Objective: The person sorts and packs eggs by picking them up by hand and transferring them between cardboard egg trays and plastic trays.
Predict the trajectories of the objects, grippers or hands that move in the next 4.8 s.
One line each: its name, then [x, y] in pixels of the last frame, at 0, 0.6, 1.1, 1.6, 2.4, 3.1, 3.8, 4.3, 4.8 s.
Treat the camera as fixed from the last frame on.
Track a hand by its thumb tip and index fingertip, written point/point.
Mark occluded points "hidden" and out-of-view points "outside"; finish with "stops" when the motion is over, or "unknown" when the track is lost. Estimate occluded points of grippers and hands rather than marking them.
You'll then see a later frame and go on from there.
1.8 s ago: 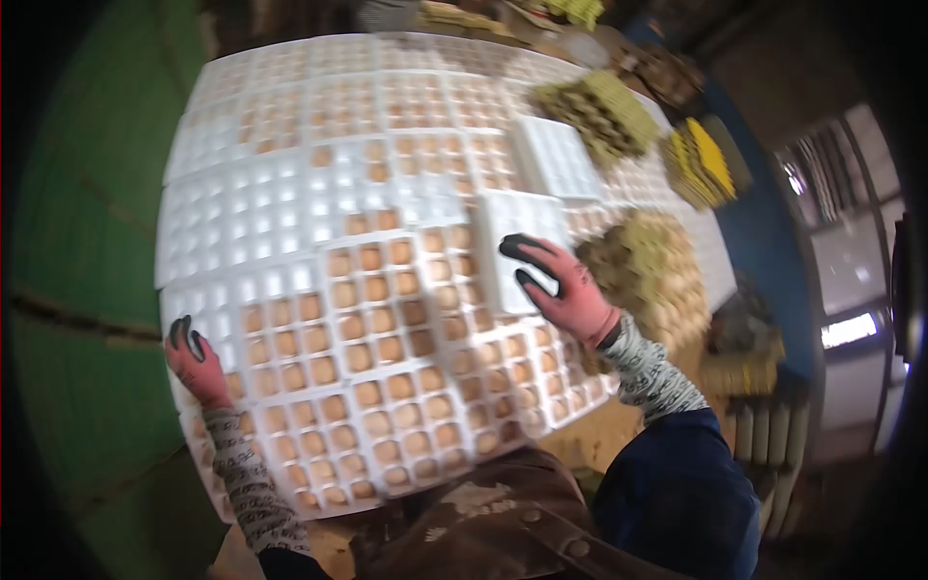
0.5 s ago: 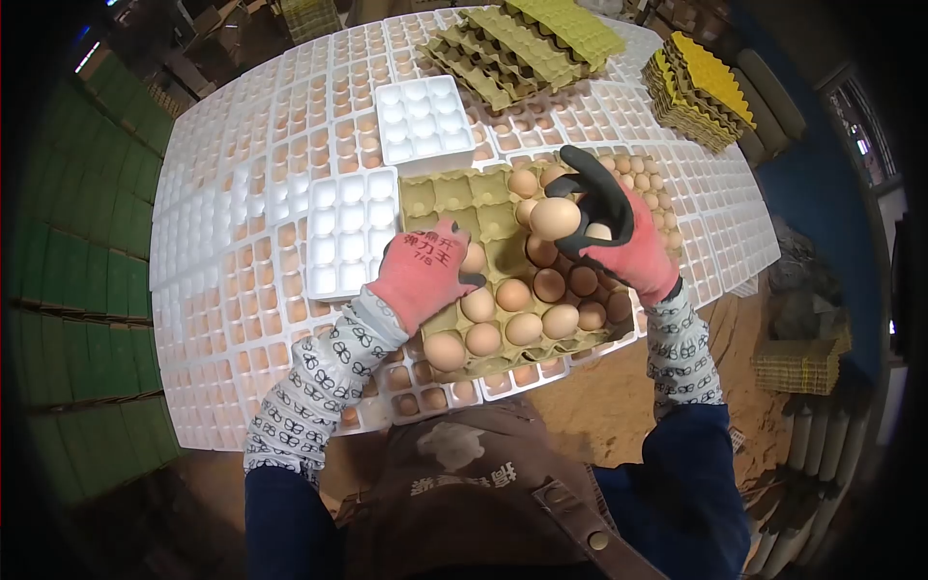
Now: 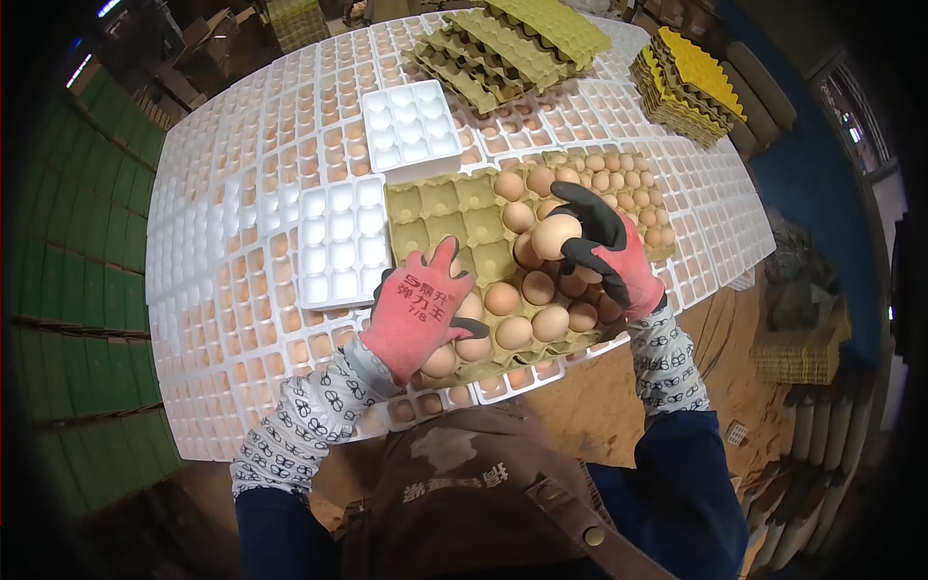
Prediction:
handful of brown eggs: [563, 242] [571, 122] [670, 189] [631, 102] [640, 70] hidden hidden hidden hidden
handful of brown eggs: [461, 297] [461, 276] [434, 243] [475, 200] [460, 200] [452, 232] [379, 308] [344, 322] [212, 365]
handful of brown eggs: hidden hidden hidden hidden hidden [518, 186] [522, 166] [521, 194] [244, 268]
left hand: [464, 331]/[465, 282] [459, 283]/[459, 255] [408, 204]/[453, 230] [470, 121]/[484, 143] [428, 179]/[459, 178] [476, 241]/[443, 209] [395, 319]/[377, 278] [362, 328]/[343, 299] [204, 362]/[213, 352]
right hand: [567, 245]/[561, 188] [574, 136]/[570, 104] [662, 188]/[669, 172] [638, 92]/[626, 93] [632, 62]/[632, 53] [523, 183]/[495, 170] [540, 170]/[512, 141] [545, 223]/[518, 189] [232, 252]/[249, 262]

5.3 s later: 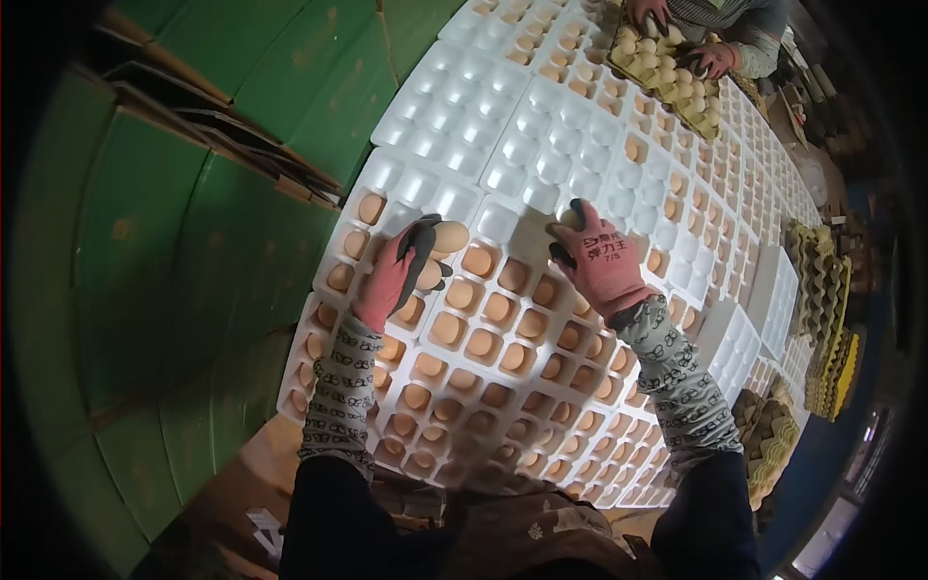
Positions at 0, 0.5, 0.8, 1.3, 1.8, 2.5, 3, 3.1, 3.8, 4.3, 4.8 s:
handful of brown eggs: [438, 252] [391, 210] [417, 191] hidden hidden hidden hidden hidden hidden hidden hidden
handful of brown eggs: [567, 229] [534, 213] [531, 252] hidden hidden hidden hidden hidden hidden hidden hidden
handful of brown eggs: hidden hidden hidden hidden [756, 488] [772, 485] [748, 493] [690, 467] [391, 190] [448, 138] hidden
handful of brown eggs: hidden hidden hidden hidden [764, 493] [786, 483] [782, 497] [779, 486] [461, 183] [472, 129] hidden
left hand: [414, 249]/[420, 221] [410, 195]/[397, 165] [423, 199]/[419, 171] [671, 382]/[695, 361] [745, 499]/[762, 482] [761, 494]/[780, 480] [752, 495]/[752, 483] [695, 465]/[691, 455] [400, 199]/[388, 166] [443, 137]/[447, 106] [421, 128]/[423, 114]
right hand: [557, 257]/[550, 228] [527, 202]/[524, 183] [525, 262]/[530, 226] [758, 517]/[773, 507] [761, 500]/[774, 488] [777, 489]/[791, 475] [785, 497]/[790, 478] [789, 484]/[782, 463] [458, 211]/[458, 165] [479, 137]/[479, 103] [587, 348]/[604, 309]

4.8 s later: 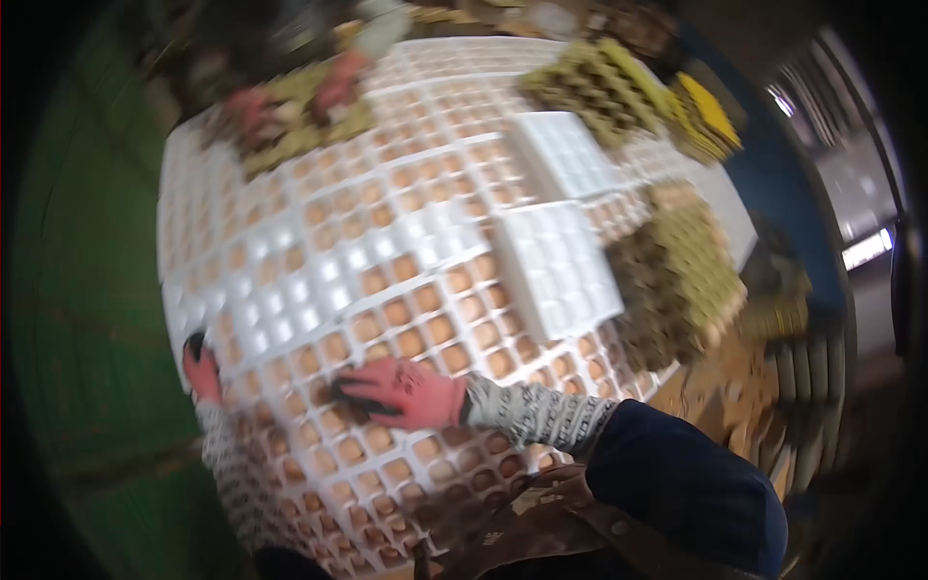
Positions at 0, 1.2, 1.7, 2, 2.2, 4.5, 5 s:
handful of brown eggs: hidden [725, 319] [733, 300] [720, 320] [590, 353] hidden hidden
handful of brown eggs: hidden [750, 294] [742, 280] [768, 263] [672, 262] hidden hidden
handful of brown eggs: hidden [723, 230] [723, 230] hidden hidden [731, 204] [695, 260]
handful of brown eggs: hidden [726, 240] [726, 240] hidden hidden [736, 221] [715, 182]
left hand: [206, 347]/[200, 335] [727, 332]/[723, 302] [734, 321]/[733, 296] [724, 302]/[711, 307] [572, 342]/[577, 333] [717, 200]/[716, 190] [687, 254]/[673, 239]
right hand: [374, 408]/[348, 379] [753, 293]/[745, 281] [749, 301]/[745, 277] [781, 255]/[752, 254] [684, 242]/[653, 255] [742, 227]/[733, 208] [719, 173]/[701, 174]

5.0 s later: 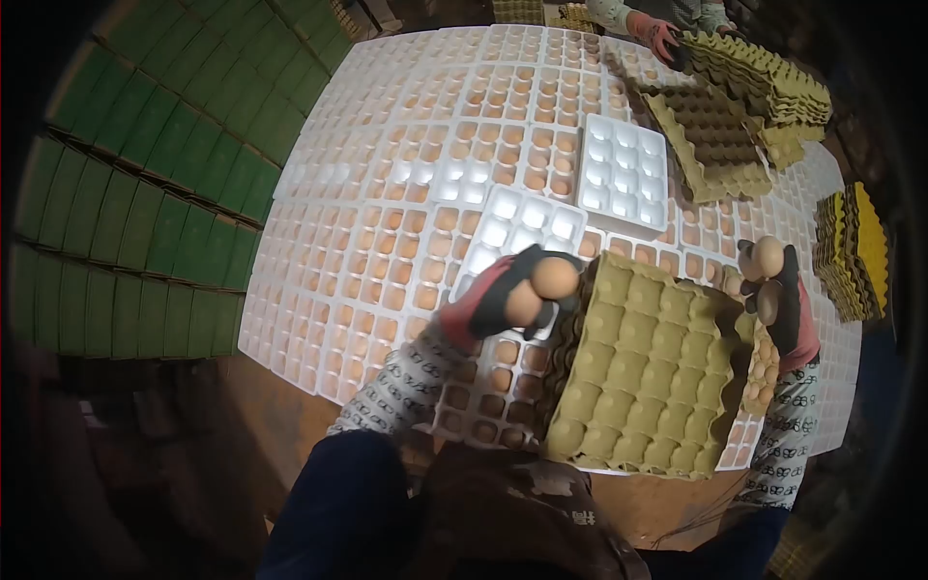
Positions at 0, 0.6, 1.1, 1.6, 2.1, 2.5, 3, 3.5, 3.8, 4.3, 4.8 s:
olive cardboard egg tray: [645, 370] [645, 370] [645, 370] [668, 382] [764, 216] [740, 197] [737, 199] [737, 199] [737, 199] hidden hidden
handful of brown eggs: [538, 289] [410, 161] hidden hidden hidden hidden hidden hidden hidden hidden hidden
handful of brown eggs: [763, 274] [479, 155] hidden hidden hidden hidden hidden hidden hidden hidden hidden
handful of brown eggs: hidden hidden hidden hidden hidden [623, 274] [564, 246] [573, 298] [587, 325] [331, 202] [317, 174]
handful of brown eggs: hidden hidden hidden hidden hidden [718, 303] [708, 277] [720, 298] [685, 295] [415, 166] [370, 139]
left hand: [552, 284]/[568, 265] [428, 163]/[424, 149] [431, 164]/[429, 152] [566, 396]/[583, 337] [708, 266]/[692, 212] [624, 282]/[632, 241] [588, 265]/[586, 228] [595, 338]/[601, 285] [576, 354]/[587, 310] [314, 190]/[337, 189] [320, 171]/[313, 164]
right hand: [769, 259]/[747, 252] [467, 158]/[470, 150] [507, 150]/[503, 120] [749, 431]/[752, 421] [790, 324]/[794, 302] [732, 236]/[750, 231] [717, 292]/[714, 257] [712, 315]/[703, 269] [687, 309]/[682, 282] [410, 170]/[417, 153] [353, 143]/[360, 130]

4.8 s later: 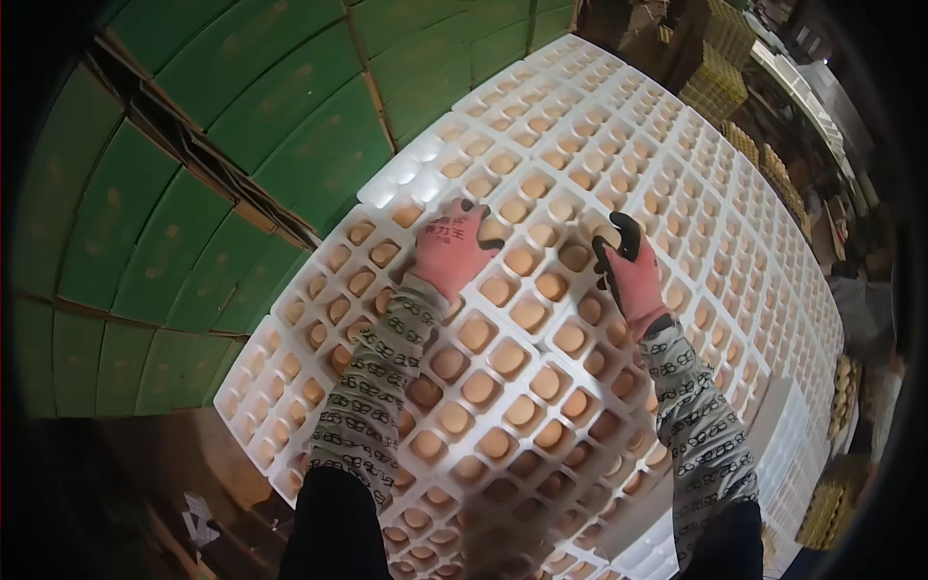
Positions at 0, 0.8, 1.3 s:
handful of brown eggs: [478, 228] [378, 191] hidden
handful of brown eggs: [606, 242] [406, 168] hidden
left hand: [490, 231]/[479, 203] [396, 186]/[388, 184] [399, 179]/[383, 162]
right hand: [588, 237]/[600, 213] [415, 172]/[409, 147] [829, 471]/[845, 446]

